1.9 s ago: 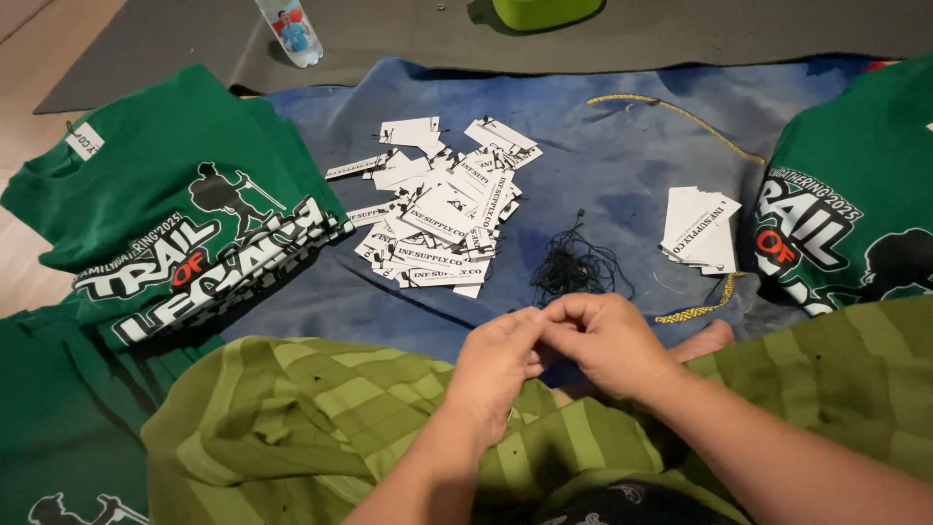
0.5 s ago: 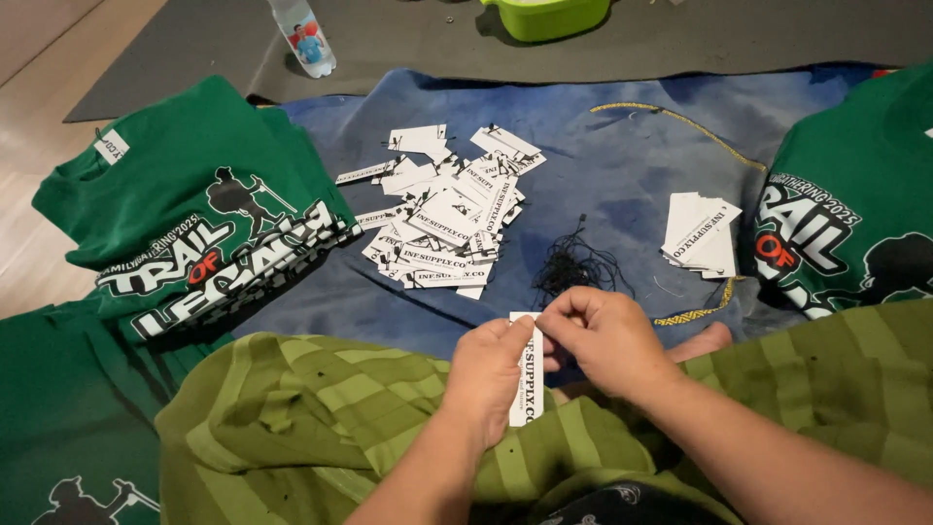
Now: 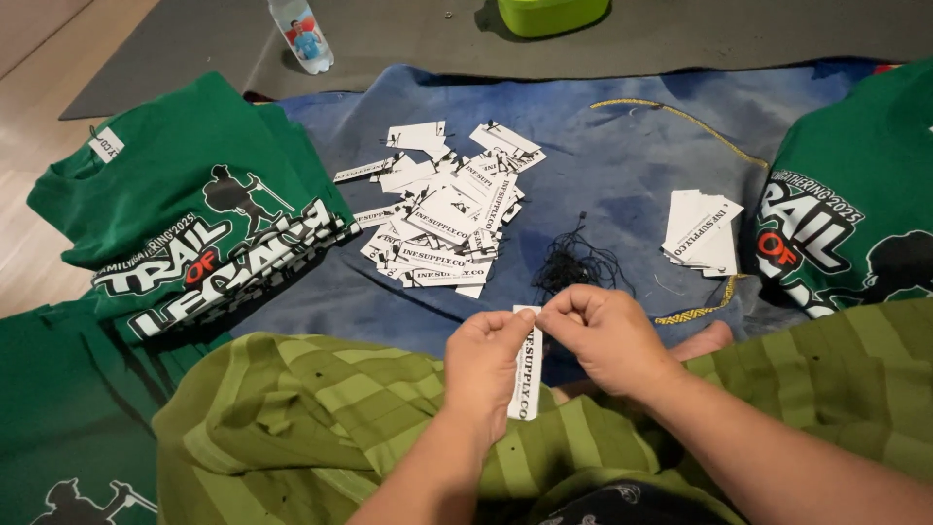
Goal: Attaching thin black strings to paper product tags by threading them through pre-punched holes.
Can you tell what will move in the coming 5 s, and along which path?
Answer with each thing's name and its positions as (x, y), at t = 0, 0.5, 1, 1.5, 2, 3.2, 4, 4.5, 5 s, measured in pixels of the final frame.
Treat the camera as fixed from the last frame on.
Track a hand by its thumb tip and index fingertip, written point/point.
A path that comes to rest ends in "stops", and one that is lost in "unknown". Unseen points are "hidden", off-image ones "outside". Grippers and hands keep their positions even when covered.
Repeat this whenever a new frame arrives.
white paper product tag: (525, 363) (524, 367) (527, 368) (527, 367) (527, 365) (531, 384) (537, 376) (538, 375) (568, 335)
thin black string: (534, 314) (528, 316) (532, 317) (533, 318) (533, 318) hidden hidden hidden (579, 296)
left hand: (524, 316)/(523, 323) (514, 319)/(531, 323) (519, 319)/(533, 325) (538, 319)/(560, 335) (520, 317)/(528, 327) (544, 341)/(554, 336) (528, 321)/(537, 318) (538, 324)/(535, 324) (560, 350)/(561, 344)
right hand: (546, 319)/(550, 335) (540, 331)/(536, 339) (547, 325)/(547, 339) (548, 324)/(541, 339) (547, 324)/(543, 340) (546, 325)/(546, 337) (547, 337)/(554, 336) (554, 327)/(564, 343) (597, 297)/(595, 302)

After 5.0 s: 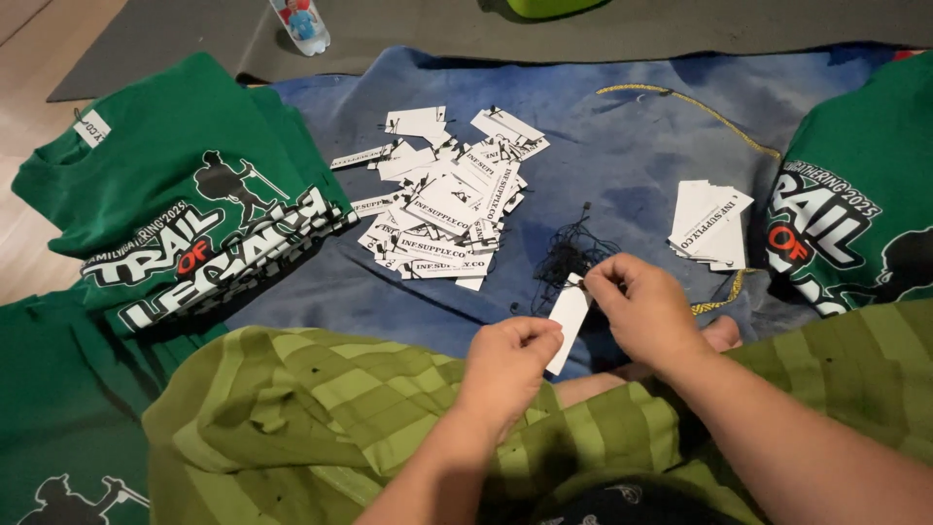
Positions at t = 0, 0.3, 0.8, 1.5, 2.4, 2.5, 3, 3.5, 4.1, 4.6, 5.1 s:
white paper product tag: (566, 324) (389, 290) (374, 293) stops
white paper product tag: (714, 223) (714, 223) (714, 223) (691, 180) (489, 334) (492, 333) (485, 325) (510, 322) (470, 317) (495, 324) (494, 327)
thin black string: (577, 284) (356, 307) (359, 328) stops
left hand: (558, 340)/(559, 334) (511, 305)/(440, 279) (530, 318)/(501, 291) (532, 323)/(512, 300) (518, 309)/(515, 301) (522, 308)/(516, 298) (523, 307)/(511, 293) (546, 317)/(549, 318) (506, 298)/(487, 284) (542, 312)/(533, 304) (504, 289)/(515, 295)
right hand: (597, 285)/(594, 290) (623, 275)/(627, 261) (650, 286)/(671, 273) (661, 240)/(692, 213) (564, 316)/(575, 316) (551, 317)/(544, 313) (567, 320)/(559, 308) (541, 316)/(520, 311) (589, 295)/(590, 291) (531, 332)/(510, 300) (555, 313)/(563, 319)

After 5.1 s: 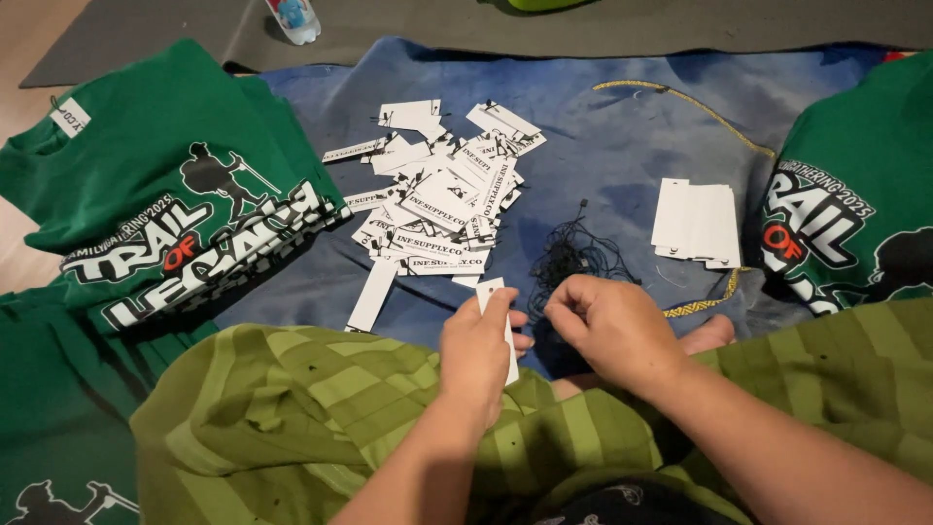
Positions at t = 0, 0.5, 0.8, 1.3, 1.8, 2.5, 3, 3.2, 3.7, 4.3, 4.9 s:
white paper product tag: (499, 331) (531, 324) (535, 344) (529, 350) (550, 356) (506, 338) (523, 357) stops
thin black string: hidden hidden hidden (537, 301) (540, 308) (509, 315) (530, 312) stops
left hand: (504, 291)/(514, 298) (535, 313)/(543, 297) (536, 314)/(550, 300) (530, 303)/(535, 307) (498, 296)/(502, 293) (496, 314)/(488, 289) (517, 308)/(521, 299) (519, 303)/(525, 298) (532, 295)/(545, 303) (521, 304)/(525, 308) (529, 300)/(540, 325)
right hand: (555, 315)/(562, 322) (546, 303)/(550, 312) (547, 298)/(553, 307) (543, 306)/(547, 312) (541, 312)/(535, 310) (527, 336)/(527, 351) (548, 325)/(556, 316) (543, 321)/(544, 329) (542, 319)/(538, 323) (554, 317)/(551, 322) (544, 317)/(538, 328)

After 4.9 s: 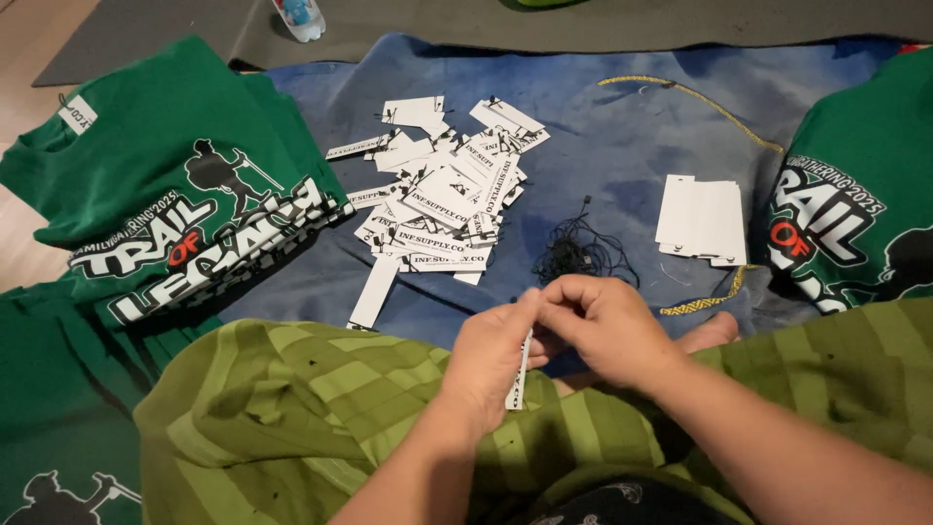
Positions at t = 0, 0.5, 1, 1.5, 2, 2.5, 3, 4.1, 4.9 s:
left hand: (530, 295)/(542, 321) (524, 300)/(536, 309) (545, 305)/(562, 318) (509, 304)/(531, 302) (523, 289)/(548, 305) (518, 290)/(542, 311) (515, 293)/(530, 299) (524, 291)/(544, 309) (520, 302)/(524, 294)

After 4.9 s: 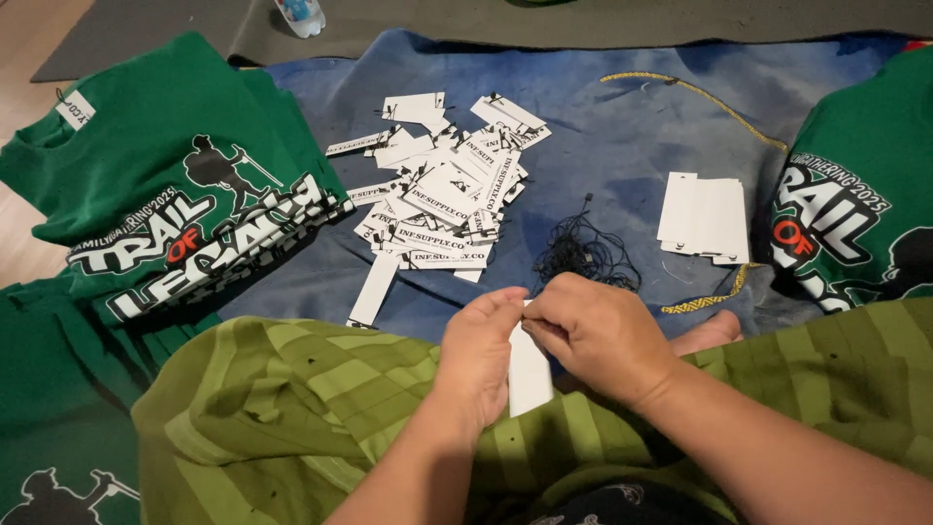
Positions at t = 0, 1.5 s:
white paper product tag: (528, 362) (544, 333)
left hand: (521, 300)/(525, 292) (540, 319)/(526, 297)

